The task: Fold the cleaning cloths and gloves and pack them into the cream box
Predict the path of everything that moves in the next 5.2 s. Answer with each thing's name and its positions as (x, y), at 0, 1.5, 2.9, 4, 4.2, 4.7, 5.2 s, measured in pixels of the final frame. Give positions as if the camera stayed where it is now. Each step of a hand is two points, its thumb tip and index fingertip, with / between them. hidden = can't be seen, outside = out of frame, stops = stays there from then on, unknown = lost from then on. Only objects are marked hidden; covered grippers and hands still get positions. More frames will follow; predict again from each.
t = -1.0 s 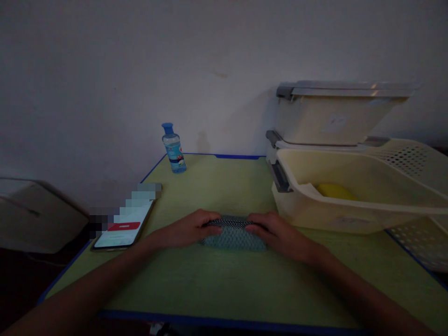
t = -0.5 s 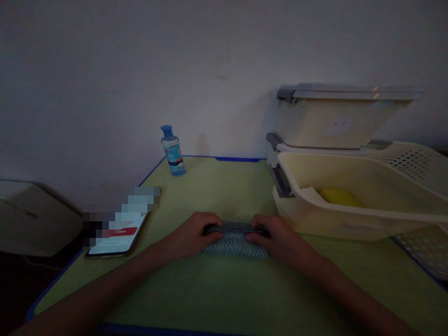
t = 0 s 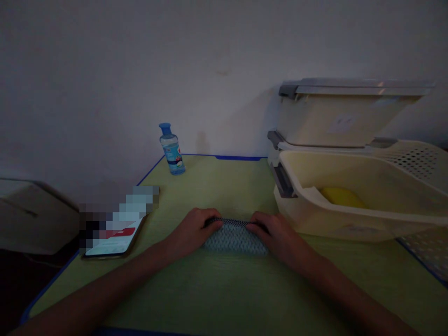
left hand: (222, 221)/(220, 228) (227, 237)/(244, 231) (214, 241)/(233, 229) (238, 267)/(241, 228) (234, 263)/(239, 227) (230, 256)/(234, 223) (226, 252)/(232, 220)
right hand: (248, 225)/(251, 234) (251, 220)/(249, 225) (237, 262)/(235, 226) (228, 278)/(226, 224) (229, 279)/(228, 224) (235, 284)/(230, 227) (238, 282)/(235, 225)

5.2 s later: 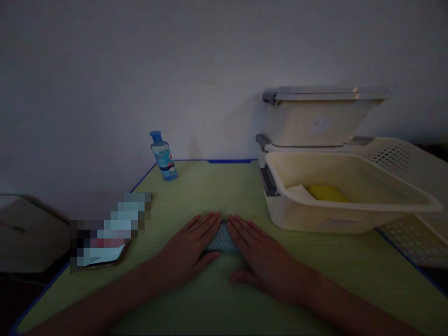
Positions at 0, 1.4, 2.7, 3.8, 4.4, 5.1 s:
blue-green textured cleaning cloth: (223, 237) (224, 221) (225, 213) hidden (268, 278) (276, 290)
left hand: (217, 252)/(223, 221) (208, 211)/(211, 215) (209, 220)/(211, 212) (218, 244)/(219, 235) (258, 201)/(253, 161) (328, 216)/(288, 205)
right hand: (229, 281)/(226, 226) (240, 220)/(240, 218) (240, 220)/(239, 214) unknown

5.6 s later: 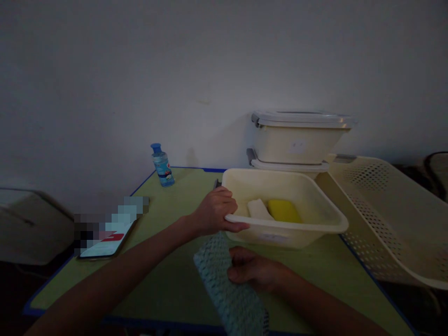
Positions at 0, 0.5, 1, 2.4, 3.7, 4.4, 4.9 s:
blue-green textured cleaning cloth: (228, 287) (201, 311) (194, 247) (212, 216) (210, 211) (212, 218) (214, 223)
open cream plastic box: (279, 209) (259, 213) (257, 209) (246, 219) stops
left hand: (254, 225)/(230, 219) (225, 234)/(203, 227) (214, 228)/(198, 234) (212, 254)/(190, 246) (214, 252)/(192, 244) (210, 251)/(191, 246) (211, 249)/(191, 245)
right hand: (232, 279)/(215, 278) (217, 314)/(196, 317) (224, 248)/(208, 240) (227, 234)/(212, 214) (227, 218)/(227, 223) (226, 225)/(228, 223) (222, 250)/(223, 225)

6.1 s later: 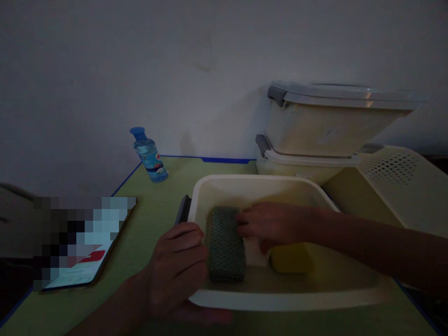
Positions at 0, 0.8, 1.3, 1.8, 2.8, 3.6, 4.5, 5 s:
folded white cloth: (255, 248) (254, 238) (252, 240) (252, 255) (249, 249) (249, 245) (252, 240) (252, 240)
right hand: (260, 251)/(245, 237) (287, 237)/(274, 257) (282, 239)/(266, 261) (240, 257)/(244, 245) (245, 269)/(236, 240) (262, 256)/(251, 241) (277, 260)/(264, 236) unknown

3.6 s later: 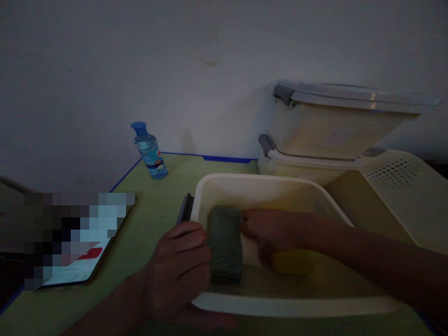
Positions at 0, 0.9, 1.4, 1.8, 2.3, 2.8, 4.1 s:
open cream plastic box: (279, 246) (280, 246) (280, 239) (278, 238) (280, 237) (283, 237) (275, 232)
folded yellow cloth: (290, 255) (287, 247) (289, 246) stops
left hand: (239, 313)/(199, 289) (240, 315)/(199, 289) (234, 319)/(200, 286) (237, 330)/(205, 285) outside/(201, 287) (239, 327)/(201, 284) unknown
right hand: (264, 258)/(253, 242) (279, 262)/(266, 237) unknown

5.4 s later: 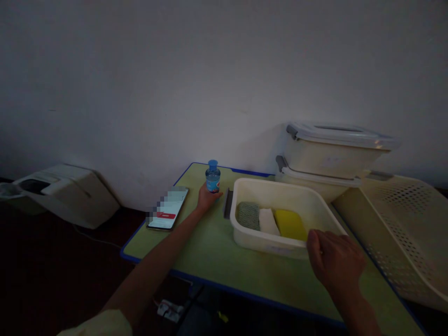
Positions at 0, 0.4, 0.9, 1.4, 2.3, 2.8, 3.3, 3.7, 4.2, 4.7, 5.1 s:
blue dish soap bottle: (213, 179) (215, 184) (211, 178) (210, 171) (268, 235) (284, 211) (284, 200) (278, 206) (275, 213) (272, 221) (270, 225)
left hand: (221, 191)/(216, 188) (223, 189)/(217, 185) (209, 176)/(215, 184) (201, 162)/(218, 175) (268, 213)/(279, 250) (272, 242)/(271, 203) (264, 212)/(267, 187) (258, 212)/(261, 197) (252, 213)/(255, 205) (249, 223)/(252, 214) (248, 226)/(253, 217)
right hand: (309, 231)/(309, 245) (310, 231)/(310, 246) (309, 230)/(310, 246) (303, 228)/(308, 244) (318, 195)/(310, 184) (335, 193)/(333, 187) (331, 209)/(331, 196) (315, 212)/(311, 207) (307, 217)/(302, 214) (303, 226)/(299, 222) (303, 232)/(300, 225)

